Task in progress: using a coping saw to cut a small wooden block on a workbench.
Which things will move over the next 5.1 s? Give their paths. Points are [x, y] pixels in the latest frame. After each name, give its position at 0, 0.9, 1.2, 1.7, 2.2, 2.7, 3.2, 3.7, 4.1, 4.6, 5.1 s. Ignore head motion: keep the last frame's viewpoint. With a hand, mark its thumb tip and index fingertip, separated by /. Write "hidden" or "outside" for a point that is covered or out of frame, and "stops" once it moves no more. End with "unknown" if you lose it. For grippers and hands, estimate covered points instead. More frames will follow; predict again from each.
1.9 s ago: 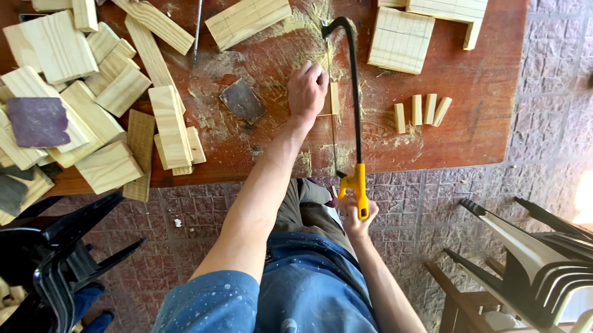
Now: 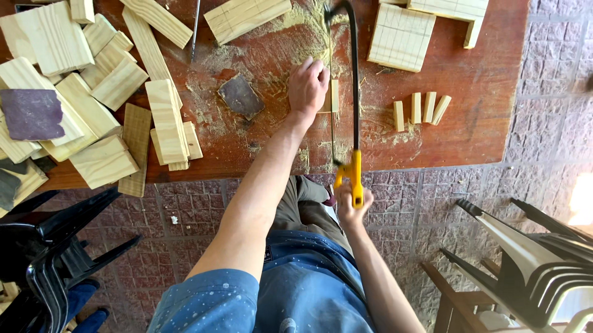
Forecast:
hacksaw with yellow handle and black frame: [356, 108] [356, 115] [355, 58] [365, 113] [358, 110] [349, 112] [358, 110] [354, 113] [357, 112] [359, 120] [358, 127]
small wooden block: [331, 96] [332, 95] [329, 93] [330, 89] [322, 87] [324, 85] [324, 84] [325, 86] [325, 84] [325, 95] [326, 97]
left hand: [325, 67]/[323, 74] [325, 64]/[323, 71] [322, 59]/[321, 70] [323, 56]/[321, 65] [323, 92]/[316, 69] [315, 102]/[317, 72] [320, 100]/[319, 65] [320, 103]/[320, 72] [318, 102]/[320, 71] [319, 110]/[316, 80] [318, 114]/[318, 83]
right hand: [344, 185]/[341, 198] [355, 192]/[350, 201] [344, 140]/[338, 155] [359, 193]/[352, 202] [350, 192]/[351, 205] [331, 205]/[330, 204] [339, 181]/[348, 205] [338, 178]/[341, 205] [339, 179]/[343, 205] [349, 185]/[350, 209] [343, 187]/[344, 214]

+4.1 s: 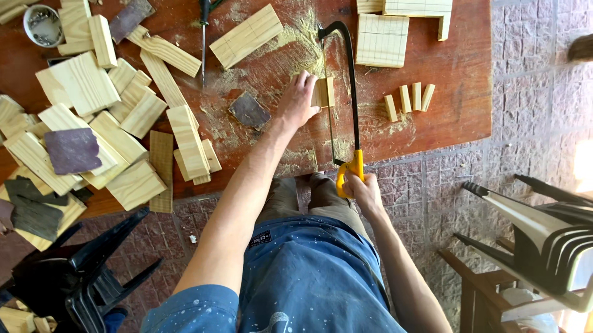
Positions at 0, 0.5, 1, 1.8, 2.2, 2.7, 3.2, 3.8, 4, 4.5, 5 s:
hacksaw with yellow handle and black frame: [355, 113] [358, 119] [357, 125] [353, 91] [355, 115] [357, 133] [362, 129] [362, 115] [362, 126] [363, 134] [369, 109]
small wooden block: [322, 93] [325, 104] [326, 107] [325, 100] [325, 103] [330, 119] [330, 116] [331, 117] [332, 117] [331, 116] [328, 114]
left hand: [319, 109]/[317, 82] [320, 116]/[314, 91] [320, 119]/[317, 93] [318, 112]/[315, 85] [317, 118]/[315, 92] [323, 130]/[324, 105] [324, 130]/[323, 104] [322, 130]/[323, 104] [323, 132]/[326, 105] [324, 133]/[325, 106] [326, 127]/[321, 100]
right hand: [347, 173]/[353, 196] [356, 178]/[360, 198] [351, 180]/[356, 203] [349, 150]/[351, 173] [351, 171]/[353, 192] [351, 191]/[353, 212] [359, 186]/[364, 209] [352, 173]/[355, 195] [356, 178]/[358, 200] [356, 188]/[357, 209] [362, 170]/[366, 196]

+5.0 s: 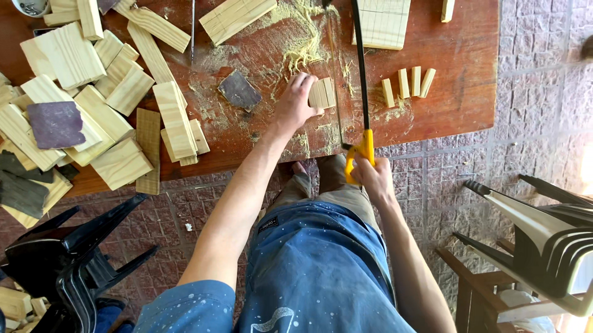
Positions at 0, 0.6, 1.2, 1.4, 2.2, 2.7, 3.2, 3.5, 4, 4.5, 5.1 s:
hacksaw with yellow handle and black frame: [364, 88] [348, 123] [352, 122] [350, 121] [348, 122] [341, 127] [350, 123] [356, 123] [343, 123] [353, 119] [339, 115]
left hand: [320, 110]/[315, 81] [300, 62]/[311, 61] [303, 58]/[313, 59] [307, 55]/[317, 58] [298, 55]/[306, 59] [301, 57]/[309, 59] [291, 33]/[298, 31] [282, 30]/[293, 35] [296, 23]/[301, 30] [297, 28]/[303, 31] [307, 48]/[313, 51]
right hand: [355, 153]/[358, 180] [369, 192]/[372, 213] [372, 195]/[376, 215] [366, 194]/[369, 216] [367, 196]/[368, 217] [358, 198]/[363, 221] [369, 196]/[372, 216] [374, 197]/[370, 216] [367, 199]/[374, 221] [366, 195]/[370, 219] [361, 194]/[369, 218]

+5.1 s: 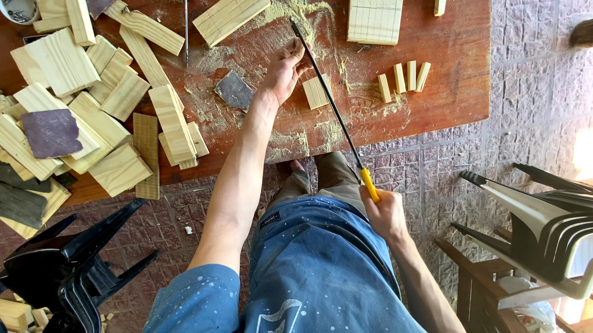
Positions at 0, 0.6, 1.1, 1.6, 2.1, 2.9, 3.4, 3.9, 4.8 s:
hacksaw with yellow handle and black frame: [336, 113] [345, 111] [348, 95] [345, 93] [343, 109] [345, 80] [344, 73] [346, 97] [351, 105]
left hand: [301, 47]/[307, 49] [314, 67]/[316, 70] [319, 111]/[309, 76] [316, 104]/[313, 76] [315, 104]/[315, 77] [322, 113]/[321, 76] stops
right hand: [361, 190]/[369, 213] [359, 190]/[360, 210] [348, 165]/[350, 185] [343, 162]/[344, 181] [341, 173]/[339, 191] [341, 146]/[340, 164] [340, 135]/[339, 152] [343, 161]/[343, 180] [345, 160]/[341, 172]

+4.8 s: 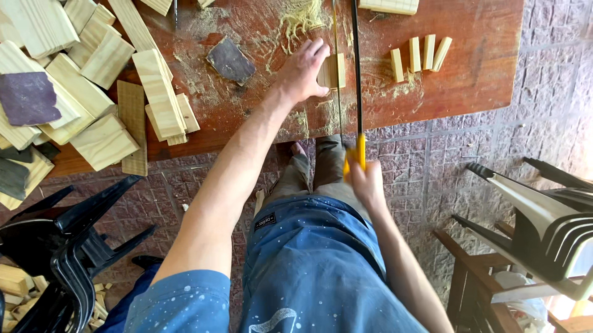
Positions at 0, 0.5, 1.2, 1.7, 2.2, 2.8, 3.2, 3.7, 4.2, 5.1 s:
hacksaw with yellow handle and black frame: [359, 85] [356, 94] [346, 42] [351, 42] [354, 62] [353, 45] [354, 64] [357, 32] [357, 62] [351, 54]
small wooden block: [333, 71] [334, 74] [327, 58] [328, 58] [327, 60] [329, 64] [329, 66] [332, 69] [325, 49] [323, 48]
left hand: [327, 93]/[328, 49] [329, 88]/[327, 51] [321, 77]/[321, 36] [322, 79]/[320, 39] [323, 78]/[323, 42] [325, 85]/[329, 39] [326, 84]/[329, 38] [327, 87]/[329, 39] [325, 71]/[321, 30] [322, 68]/[320, 23]
right hand: [348, 146]/[342, 159] [350, 155]/[348, 177] [339, 109]/[340, 127] [342, 109]/[340, 128] [344, 124]/[340, 139] [343, 115]/[341, 119] [345, 131]/[342, 145] [343, 102]/[340, 111] [354, 132]/[356, 149] [347, 120]/[350, 137]

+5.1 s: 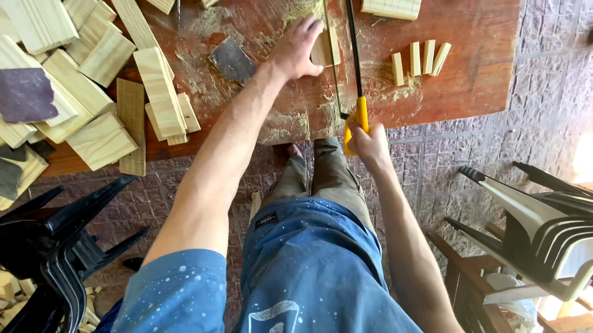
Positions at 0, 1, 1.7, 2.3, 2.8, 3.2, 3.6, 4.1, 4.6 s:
hacksaw with yellow handle and black frame: [356, 54] [354, 39] [354, 64] [353, 27] [351, 70] [350, 78] [350, 79] [363, 71] [374, 51]
small wooden block: [326, 47] [324, 43] [327, 53] [325, 51] [325, 52] [326, 61] stops
left hand: [325, 67]/[324, 22] [319, 68]/[320, 20] [321, 75]/[324, 32] [323, 73]/[325, 25] [323, 75]/[321, 30] [322, 82]/[318, 44] [320, 79]/[317, 46] [316, 81]/[319, 43] [316, 68]/[318, 41]
right hand: [349, 120]/[352, 137] [342, 113]/[341, 127] [339, 129]/[335, 143] [343, 90]/[340, 106] [346, 142]/[343, 164] [347, 151]/[346, 174] [346, 153]/[348, 178] [357, 146]/[365, 175] [366, 148]/[373, 168]

